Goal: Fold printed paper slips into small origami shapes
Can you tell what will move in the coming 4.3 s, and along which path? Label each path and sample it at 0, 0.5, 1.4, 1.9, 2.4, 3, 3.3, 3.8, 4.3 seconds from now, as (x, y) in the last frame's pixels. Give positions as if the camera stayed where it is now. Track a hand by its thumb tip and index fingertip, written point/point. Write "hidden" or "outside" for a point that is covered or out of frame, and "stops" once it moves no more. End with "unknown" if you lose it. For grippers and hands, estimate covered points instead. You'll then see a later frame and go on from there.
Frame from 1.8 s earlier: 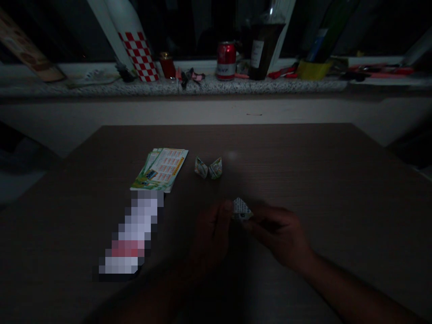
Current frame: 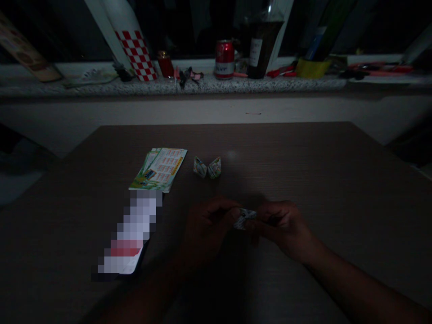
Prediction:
folded printed paper slip: (245, 219) (245, 224) (242, 219) (246, 220) (246, 216) (245, 214) stops
left hand: (239, 212)/(242, 214) (242, 217)/(242, 220) (242, 216)/(241, 218) (244, 221)/(240, 221) (243, 217)/(239, 219) (247, 221)/(240, 229) (245, 219)/(238, 225) (242, 219)/(241, 219) (245, 221)/(240, 226)
right hand: (245, 226)/(253, 236) (243, 230)/(248, 235) (245, 225)/(246, 225) (246, 216)/(244, 220) (247, 218)/(244, 218) (247, 221)/(252, 227) (246, 222)/(252, 224) (247, 220)/(249, 218) (247, 223)/(253, 229)

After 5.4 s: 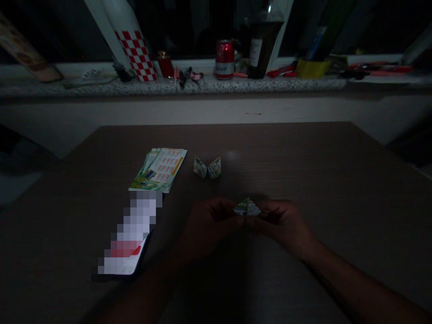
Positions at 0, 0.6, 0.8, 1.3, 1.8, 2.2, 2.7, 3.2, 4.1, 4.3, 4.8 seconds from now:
folded printed paper slip: (247, 208) (246, 207) (247, 209) (246, 218) (247, 236) (249, 234) (250, 218) (264, 208) (265, 218) stops
left hand: (247, 222)/(242, 214) (244, 218)/(234, 207) (242, 215)/(235, 203) (244, 214)/(242, 211) (245, 221)/(244, 227) (245, 218)/(244, 226) (234, 208)/(233, 214) (248, 229)/(248, 232) (262, 246)/(269, 220) (255, 229)/(261, 226) (260, 237)/(265, 227)
right hand: (246, 221)/(249, 223) (249, 217)/(255, 233) (252, 214)/(258, 234) (253, 216)/(253, 231) (246, 223)/(250, 235) (249, 219)/(252, 230) (257, 205)/(255, 213) (277, 191)/(270, 195) (273, 207)/(265, 206) (270, 209)/(263, 206) (266, 211)/(257, 209)

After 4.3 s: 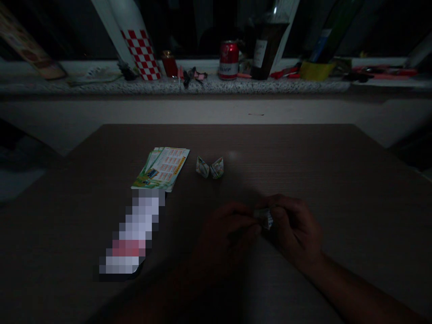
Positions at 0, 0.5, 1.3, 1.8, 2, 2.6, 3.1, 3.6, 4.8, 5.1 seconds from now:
folded printed paper slip: (264, 218) (264, 219) (261, 215) (257, 209) (253, 214) (250, 220) (249, 218) (250, 217) (251, 222) (250, 217)
left hand: (258, 230)/(264, 227) (263, 237)/(268, 228) (256, 225)/(257, 216) (250, 219)/(251, 223) (242, 224)/(246, 223) (247, 227)/(251, 219) (246, 226)/(246, 224) (251, 218)/(249, 229) (245, 222)/(250, 226) (245, 221)/(247, 224)
right hand: (273, 210)/(267, 207) (269, 212)/(260, 210) (271, 205)/(271, 204) (273, 200)/(272, 204) (256, 221)/(260, 209) (256, 227)/(256, 223) (251, 225)/(255, 223) (251, 224)/(249, 225) (257, 227)/(253, 228) (253, 223)/(250, 224)

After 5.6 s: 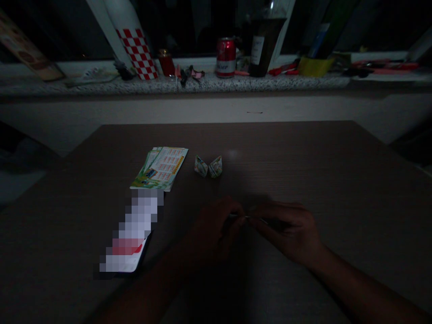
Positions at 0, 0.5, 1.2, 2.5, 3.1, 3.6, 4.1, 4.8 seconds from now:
folded printed paper slip: (246, 217) (250, 216) (247, 212) (246, 205) (248, 210) (248, 211) (251, 214) (251, 217)
left hand: (241, 220)/(244, 222) (244, 219)/(246, 220) (238, 213)/(244, 218) (230, 206)/(234, 207) (233, 211)/(237, 215) (235, 213)/(240, 217) (237, 216)/(243, 217) (242, 220)/(247, 219)
right hand: (252, 223)/(248, 223) (251, 221)/(248, 217) (255, 216)/(247, 212) (264, 209)/(257, 212) (262, 209)/(259, 211) (262, 211)/(258, 213) (263, 212)/(260, 215) (260, 217)/(258, 218)

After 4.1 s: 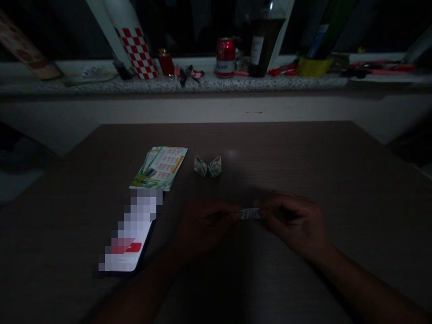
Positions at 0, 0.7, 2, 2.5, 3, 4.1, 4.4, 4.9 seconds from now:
folded printed paper slip: (250, 213) (250, 217) (246, 217) (244, 221) (245, 226) (245, 238) (247, 238) (246, 233)
left hand: (236, 215)/(242, 217) (241, 219)/(246, 218) (245, 220)/(244, 220) stops
right hand: (262, 211)/(259, 214) (259, 216)/(257, 218) (252, 217)/(253, 219) (249, 219)/(252, 221) (248, 219)/(250, 220) (248, 220)/(250, 222) (247, 221)/(250, 225) (248, 217)/(251, 221)

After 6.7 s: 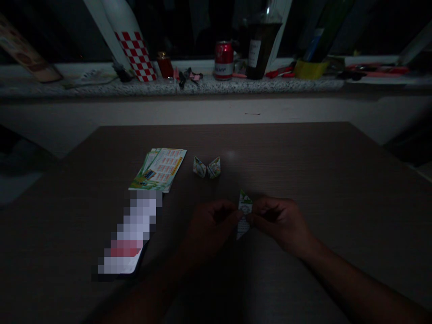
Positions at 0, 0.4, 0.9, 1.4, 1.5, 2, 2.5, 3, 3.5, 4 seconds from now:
folded printed paper slip: (244, 214) (245, 211) (246, 202) (248, 197) (248, 198) (242, 203) (246, 213) (247, 222) (243, 223) (246, 226)
left hand: (243, 213)/(242, 216) (245, 214)/(243, 215) (244, 214)/(242, 219) (246, 219)/(245, 221) (245, 218)/(242, 222) (234, 203)/(237, 209) (239, 213)/(242, 222) (242, 219)/(240, 230) (242, 219)/(237, 233) (241, 223)/(234, 236)
right hand: (245, 218)/(252, 222) (246, 216)/(251, 220) (246, 218)/(250, 219) (247, 212)/(250, 213) (247, 212)/(250, 212) (245, 214)/(244, 215) (246, 213)/(247, 214) (245, 218)/(251, 221) (243, 221)/(251, 223) (245, 220)/(246, 219)

